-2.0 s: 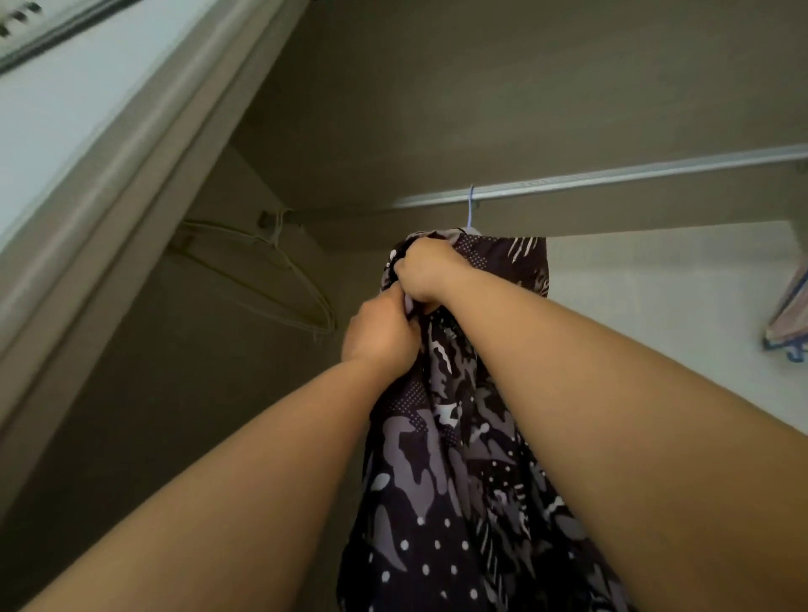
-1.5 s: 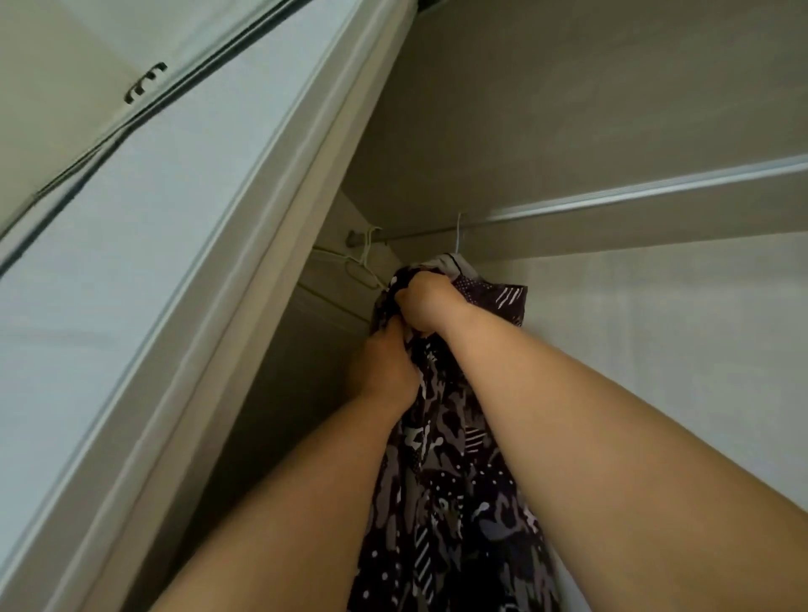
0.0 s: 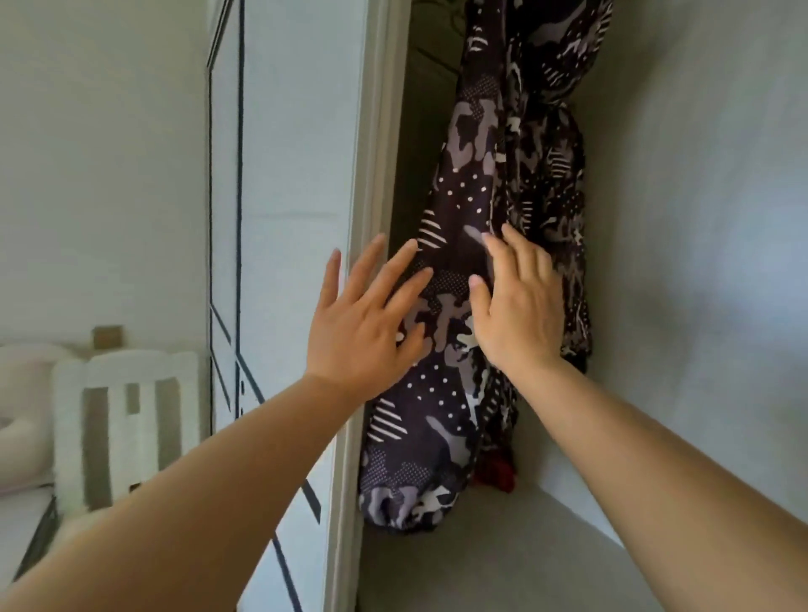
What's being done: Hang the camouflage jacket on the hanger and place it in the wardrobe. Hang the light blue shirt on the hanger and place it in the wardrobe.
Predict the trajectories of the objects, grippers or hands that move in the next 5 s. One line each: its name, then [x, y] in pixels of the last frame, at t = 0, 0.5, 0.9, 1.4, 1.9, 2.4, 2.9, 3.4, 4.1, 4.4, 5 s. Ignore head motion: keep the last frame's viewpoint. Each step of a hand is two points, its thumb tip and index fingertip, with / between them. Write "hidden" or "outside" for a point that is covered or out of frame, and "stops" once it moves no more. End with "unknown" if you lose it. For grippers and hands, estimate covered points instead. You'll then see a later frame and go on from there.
left hand: [423, 324]/[422, 271] [50, 494]/[26, 409] outside outside outside outside outside outside outside outside outside
right hand: [472, 276]/[487, 236] [97, 473]/[135, 404] outside outside outside outside outside outside outside outside outside

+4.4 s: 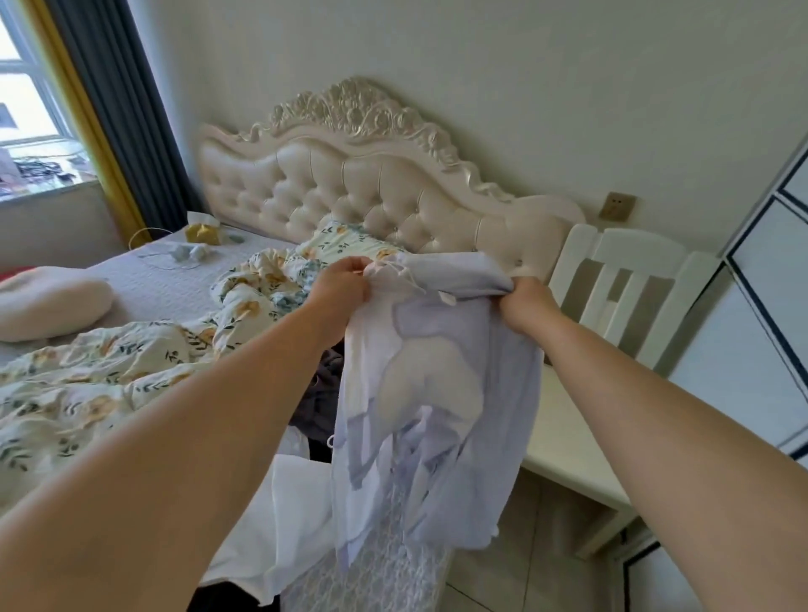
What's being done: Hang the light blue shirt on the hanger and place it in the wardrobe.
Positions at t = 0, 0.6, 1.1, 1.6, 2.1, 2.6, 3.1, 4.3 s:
light blue shirt: [436, 391] [411, 416] [446, 432] [408, 401] [378, 445] [337, 474] [382, 484] [398, 493]
left hand: [358, 298]/[380, 275] [359, 257]/[367, 262] [453, 341]/[427, 292] [349, 253]/[371, 246] [387, 298]/[389, 301] [362, 254]/[373, 270] [426, 311]/[429, 312] [406, 270]/[375, 273]
right hand: [500, 294]/[498, 294] [493, 309]/[497, 306] [448, 299]/[446, 316] [513, 361]/[497, 367] [410, 259]/[388, 260] [452, 327]/[434, 329] [373, 271]/[369, 280] [461, 224]/[448, 237]

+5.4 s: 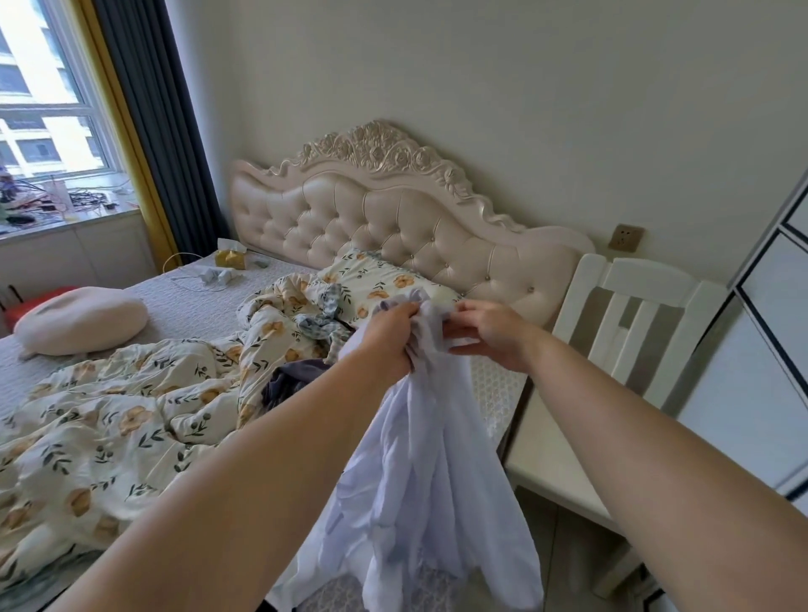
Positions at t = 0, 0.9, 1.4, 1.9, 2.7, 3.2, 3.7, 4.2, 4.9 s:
light blue shirt: [423, 467] [484, 408] [509, 424] [480, 432] [496, 458] [511, 470] [545, 497] outside hidden
left hand: [398, 312]/[405, 311] [444, 382]/[411, 377] [476, 320]/[492, 334] [399, 292]/[400, 304] [456, 311]/[461, 279] [509, 302]/[517, 317] [588, 313]/[615, 327] outside unknown
right hand: [447, 319]/[439, 321] [517, 244]/[494, 247] [528, 261]/[512, 259] [608, 293]/[604, 305] [618, 274]/[616, 278] [559, 248]/[558, 257] [617, 360]/[613, 381] outside unknown

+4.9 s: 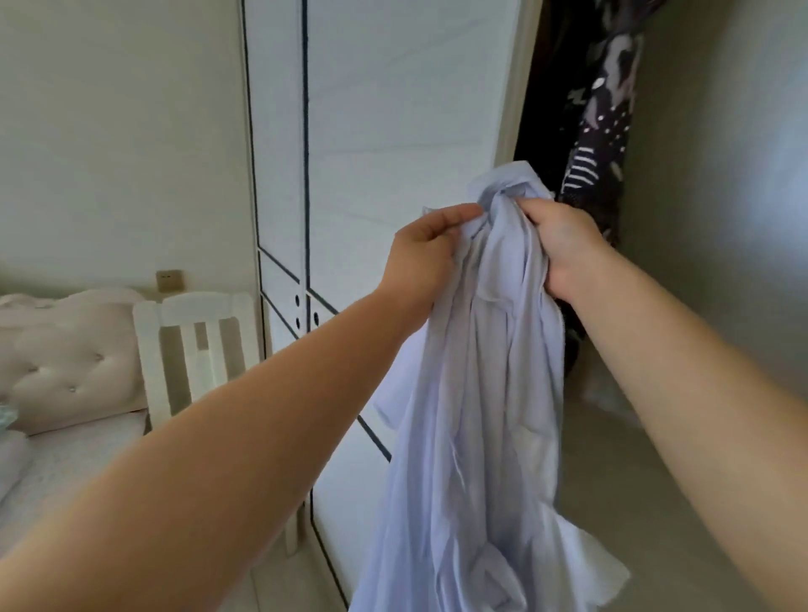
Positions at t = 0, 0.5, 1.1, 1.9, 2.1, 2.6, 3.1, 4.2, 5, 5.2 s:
light blue shirt: [480, 404] [675, 336] outside outside outside outside outside [796, 314] [735, 419] [725, 425]
left hand: [450, 236]/[481, 215] [793, 159]/[788, 103] outside outside outside outside outside outside [798, 286]/outside [786, 299]/[791, 282]
right hand: [502, 199]/[493, 204] [784, 123]/[759, 141] outside unknown

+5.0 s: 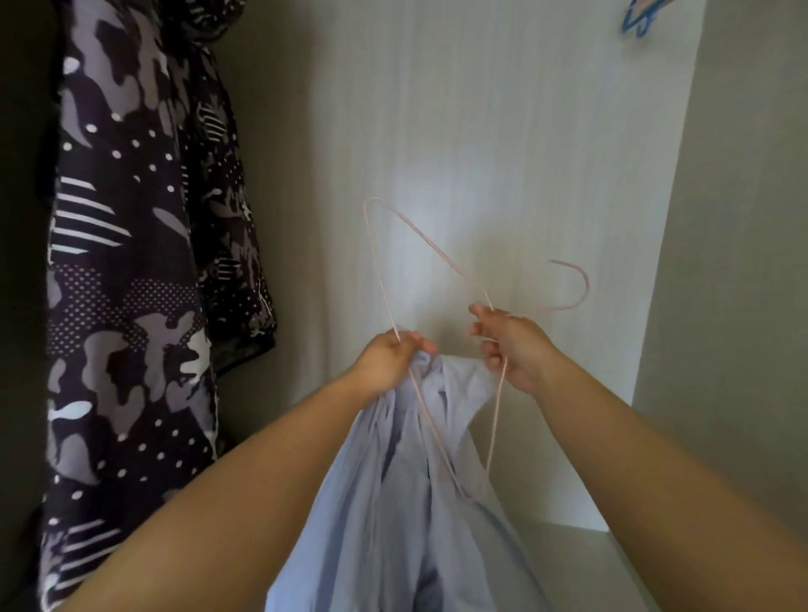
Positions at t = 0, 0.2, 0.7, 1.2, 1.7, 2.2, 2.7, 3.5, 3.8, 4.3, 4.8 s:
light blue shirt: [404, 498] [398, 510] [366, 497] [393, 483] [420, 499] [392, 513] [397, 493] [368, 516] [376, 505] [381, 536] [389, 539]
pink wire hanger: [448, 334] [470, 345] [496, 379] [468, 421] [477, 419] [481, 430] [475, 413] [443, 461] [448, 419] [461, 423] [443, 401]
left hand: [414, 335]/[432, 348] [409, 350]/[410, 329] [347, 337]/[354, 284] [364, 319]/[370, 253] [371, 336]/[371, 285] [347, 359]/[367, 292] [380, 336]/[394, 275] [387, 333]/[393, 288] [353, 336]/[338, 309] [396, 377]/[385, 375] [418, 353]/[404, 369]
right hand: [473, 314]/[465, 316] [493, 311]/[482, 309] [514, 330]/[499, 341] [464, 368]/[447, 383] [484, 363]/[472, 368] [500, 375]/[486, 387] [480, 356]/[475, 362] [419, 401]/[411, 414] [460, 368]/[448, 368] [463, 367]/[457, 385] [458, 381]/[462, 389]

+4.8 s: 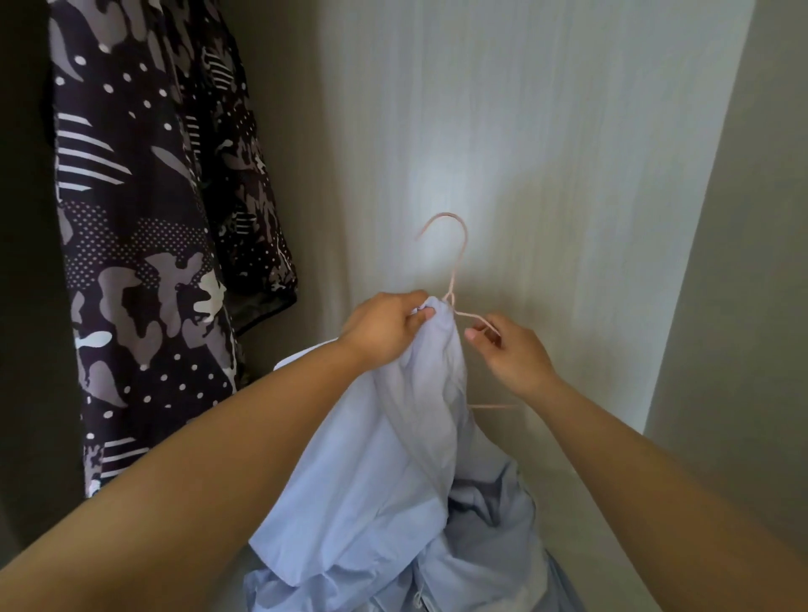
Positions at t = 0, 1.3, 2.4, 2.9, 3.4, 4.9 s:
light blue shirt: [398, 473] [414, 448] [402, 404] [404, 398] [415, 402] [426, 399]
pink wire hanger: [452, 347] [383, 310] [368, 272] [378, 265] [427, 281] [381, 245]
left hand: [427, 300]/[413, 316] [361, 269]/[345, 292] [348, 261]/[337, 293] [359, 254]/[362, 283] [399, 241]/[389, 257] [367, 237]/[376, 248]
right hand: [469, 329]/[475, 337] [524, 346]/[537, 354] [477, 323]/[476, 321] [457, 302]/[455, 290] [576, 223]/[580, 225] [490, 322]/[488, 333]

